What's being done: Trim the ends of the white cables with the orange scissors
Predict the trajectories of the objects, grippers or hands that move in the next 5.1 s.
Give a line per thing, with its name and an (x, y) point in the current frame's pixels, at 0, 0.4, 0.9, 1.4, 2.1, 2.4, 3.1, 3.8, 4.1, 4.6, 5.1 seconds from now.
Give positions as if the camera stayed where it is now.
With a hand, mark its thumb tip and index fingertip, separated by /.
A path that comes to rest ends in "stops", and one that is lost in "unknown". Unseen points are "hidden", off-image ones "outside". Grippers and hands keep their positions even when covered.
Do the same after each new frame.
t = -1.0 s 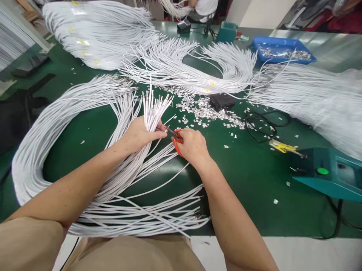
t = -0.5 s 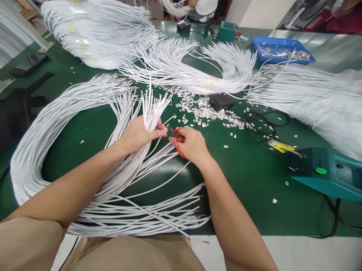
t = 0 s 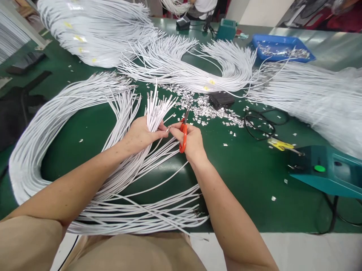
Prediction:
orange-handled scissors: (184, 131) (187, 130) (204, 123) (188, 128) (178, 134) (177, 135) (180, 133) (189, 129) (185, 130) (201, 124) (198, 124)
left hand: (169, 133)/(164, 130) (170, 136)/(168, 130) (169, 134)/(165, 130) (172, 138)/(168, 129) (169, 126)/(161, 122) (168, 128)/(162, 124) (169, 128)/(161, 124) (170, 132)/(163, 126) (171, 132)/(163, 127) (168, 132)/(165, 126) (172, 137)/(167, 134)
right hand: (171, 128)/(170, 129) (176, 123)/(176, 129) (192, 114)/(187, 114) (169, 122)/(170, 126) (173, 131)/(175, 135) (174, 132)/(178, 140) (174, 130)/(175, 134) (174, 122)/(172, 124) (172, 127)/(170, 129) (193, 116)/(187, 118) (183, 115)/(180, 115)

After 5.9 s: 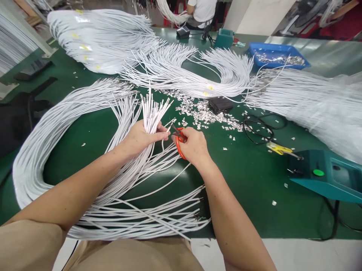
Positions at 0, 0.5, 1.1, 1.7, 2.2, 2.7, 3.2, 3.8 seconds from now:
orange-handled scissors: (179, 138) (177, 139) (187, 134) (189, 135) (186, 135) (204, 129) (200, 129) (180, 137)
left hand: (170, 134)/(163, 130) (170, 134)/(162, 131) (171, 137)/(164, 133) (172, 138)/(166, 137) (172, 140)/(166, 135) (169, 139)/(167, 132) (172, 145)/(166, 137) (169, 133)/(163, 130)
right hand: (175, 136)/(179, 143) (174, 138)/(179, 146) (176, 129)/(175, 131) (175, 131)/(172, 129) (171, 131)/(168, 130) (193, 120)/(191, 124) (184, 121)/(184, 130) (176, 135)/(179, 141)

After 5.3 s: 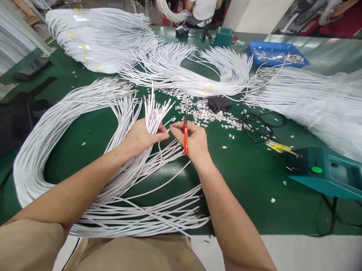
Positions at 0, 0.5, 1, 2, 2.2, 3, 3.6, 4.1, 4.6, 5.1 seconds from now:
orange-handled scissors: (186, 132) (187, 131) (193, 131) (177, 136) (176, 136) (181, 135) (187, 133) (187, 133) (182, 134) (188, 131)
right hand: (173, 128)/(171, 127) (171, 127)/(172, 128) (183, 124)/(179, 124) (169, 136)/(177, 140) (169, 136)/(176, 141) (171, 132)/(173, 134) (172, 128)/(170, 129) (171, 128)/(171, 130) (170, 130)/(172, 132) (173, 125)/(174, 129)

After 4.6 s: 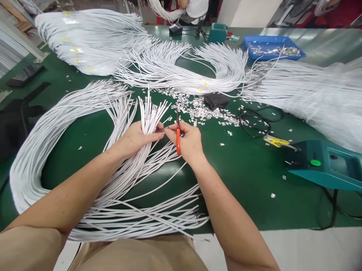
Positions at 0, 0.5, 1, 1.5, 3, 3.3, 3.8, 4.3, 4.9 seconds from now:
orange-handled scissors: (178, 133) (183, 130) (181, 134) (172, 140) (180, 131) (182, 133) (183, 130) (196, 124) (187, 131)
left hand: (165, 135)/(163, 129) (164, 138)/(159, 130) (163, 138)/(158, 131) (164, 138)/(157, 131) (168, 137)/(159, 132) (166, 137)/(159, 130) (160, 135)/(159, 125) (168, 136)/(167, 137) (176, 142)/(168, 138)
right hand: (165, 130)/(168, 132) (168, 125)/(169, 129) (164, 132)/(166, 136) (170, 138)/(174, 144) (167, 130)/(167, 132) (166, 127)/(167, 132) (174, 126)/(175, 128) (181, 115)/(182, 118) (171, 130)/(176, 134)

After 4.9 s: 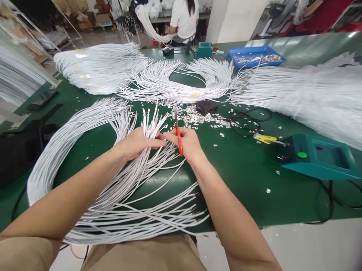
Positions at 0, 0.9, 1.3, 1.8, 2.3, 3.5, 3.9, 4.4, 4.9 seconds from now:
orange-handled scissors: (178, 134) (174, 140) (174, 141) (172, 142) (182, 133) (182, 133) (180, 134) (178, 134) (192, 127)
left hand: (169, 144)/(162, 141) (165, 134)/(160, 134) (166, 135)/(160, 134) (162, 133)/(157, 132) (167, 137)/(162, 137) (167, 138)/(162, 138) (165, 135)/(160, 134) (163, 135)/(160, 134) (157, 134)/(159, 129)
right hand: (163, 134)/(169, 137) (170, 140)/(175, 144) (171, 140)/(176, 145) (168, 141)/(175, 146) (166, 130)/(167, 131) (166, 129)/(169, 137) (164, 131)/(165, 133) (164, 129)/(166, 132) (182, 125)/(187, 131)

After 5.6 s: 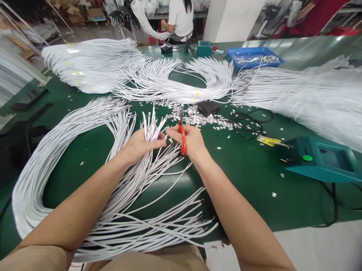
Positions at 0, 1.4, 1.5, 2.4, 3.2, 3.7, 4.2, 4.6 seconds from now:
orange-handled scissors: (182, 132) (176, 142) (176, 142) (186, 135) (183, 136) (195, 130) (192, 133) (188, 134)
left hand: (167, 143)/(163, 137) (169, 137)/(161, 131) (170, 137)/(162, 131) (172, 141)/(164, 133) (172, 141)/(164, 135) (170, 141)/(169, 136) (167, 134)/(164, 132) (174, 143)/(166, 137)
right hand: (165, 131)/(168, 133) (172, 142)/(177, 146) (171, 142)/(176, 146) (171, 134)/(172, 133) (172, 135)/(172, 139) (183, 123)/(180, 127) (178, 126)/(179, 130) (172, 131)/(174, 134)

